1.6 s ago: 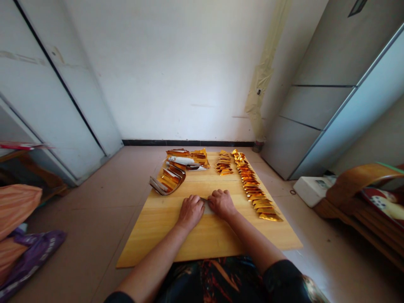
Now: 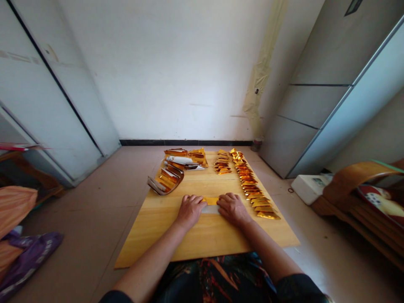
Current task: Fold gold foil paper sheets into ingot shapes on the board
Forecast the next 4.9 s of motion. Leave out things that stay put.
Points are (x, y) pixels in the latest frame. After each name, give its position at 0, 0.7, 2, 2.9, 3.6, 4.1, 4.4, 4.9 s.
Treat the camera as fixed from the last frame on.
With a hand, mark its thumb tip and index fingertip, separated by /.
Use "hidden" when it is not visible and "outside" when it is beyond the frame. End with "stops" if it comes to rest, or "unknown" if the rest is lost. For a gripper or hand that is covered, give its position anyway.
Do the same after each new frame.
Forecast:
left hand: (202, 205)/(207, 205) (207, 210)/(207, 209) (207, 216)/(210, 210) (207, 215)/(211, 209) (207, 216)/(212, 209) (206, 216)/(210, 210) (205, 216)/(211, 209) (205, 219)/(208, 215)
right hand: (220, 208)/(216, 204) (216, 211)/(215, 206) (216, 204)/(216, 206) (215, 205)/(216, 205) (219, 204)/(215, 204) (213, 204)/(215, 203) stops

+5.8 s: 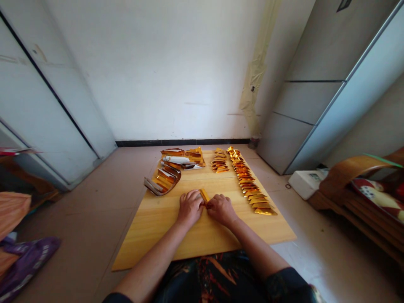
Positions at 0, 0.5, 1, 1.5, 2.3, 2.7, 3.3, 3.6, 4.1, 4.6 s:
left hand: (201, 206)/(204, 204) (201, 208)/(205, 208) (197, 211)/(201, 209) (193, 214)/(200, 213) (197, 211)/(199, 213) (196, 213)/(199, 213) (193, 216)/(198, 214) (191, 217)/(197, 214) (190, 218)/(200, 212) (191, 217)/(200, 211)
right hand: (210, 208)/(209, 207) (210, 209)/(207, 210) (205, 214)/(203, 214) (203, 214)/(203, 214) (203, 211)/(203, 212) (204, 208)/(205, 209) (204, 204)/(204, 205) stops

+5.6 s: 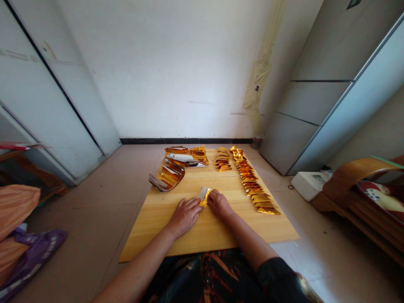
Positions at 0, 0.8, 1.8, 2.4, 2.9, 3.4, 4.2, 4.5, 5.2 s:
left hand: (196, 213)/(204, 209) (196, 213)/(204, 210) (202, 207)/(202, 209) (197, 197)/(201, 200) (200, 200)/(202, 200) (203, 202)/(202, 201) (204, 201)/(203, 200) (203, 200)/(203, 200) (204, 205)/(208, 201)

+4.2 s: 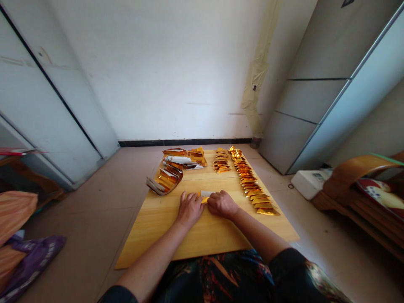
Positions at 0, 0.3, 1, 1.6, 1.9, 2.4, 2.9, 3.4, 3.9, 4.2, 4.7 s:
right hand: (209, 205)/(211, 205) (210, 203)/(211, 205) (215, 198)/(213, 199) (212, 196)/(213, 196) (212, 194)/(213, 195) (211, 195)/(212, 194) (213, 196)/(213, 195) (212, 199)/(212, 195) (211, 198)/(213, 195) (214, 195)/(213, 193) (209, 201)/(210, 202)

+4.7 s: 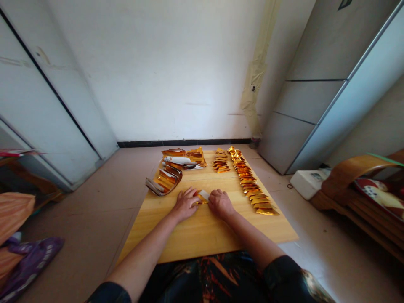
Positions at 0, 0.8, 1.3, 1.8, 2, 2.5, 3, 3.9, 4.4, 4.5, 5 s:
right hand: (209, 201)/(209, 202) (209, 203)/(210, 204) (209, 208)/(209, 210) (213, 206)/(210, 201) (212, 205)/(209, 200) (210, 209)/(206, 204) (203, 209)/(201, 204) (205, 206)/(201, 201) (200, 202)/(202, 203) stops

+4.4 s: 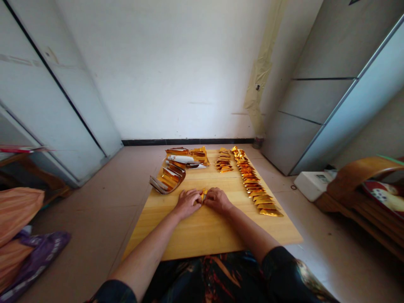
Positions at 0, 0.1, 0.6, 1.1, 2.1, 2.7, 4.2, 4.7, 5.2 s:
right hand: (203, 201)/(205, 202) (202, 200)/(205, 201) (205, 202)/(204, 202) (203, 202)/(203, 202) (204, 199)/(206, 199) (206, 199)/(207, 199) (205, 209)/(205, 208) (203, 203)/(202, 204) (204, 203)/(205, 204)

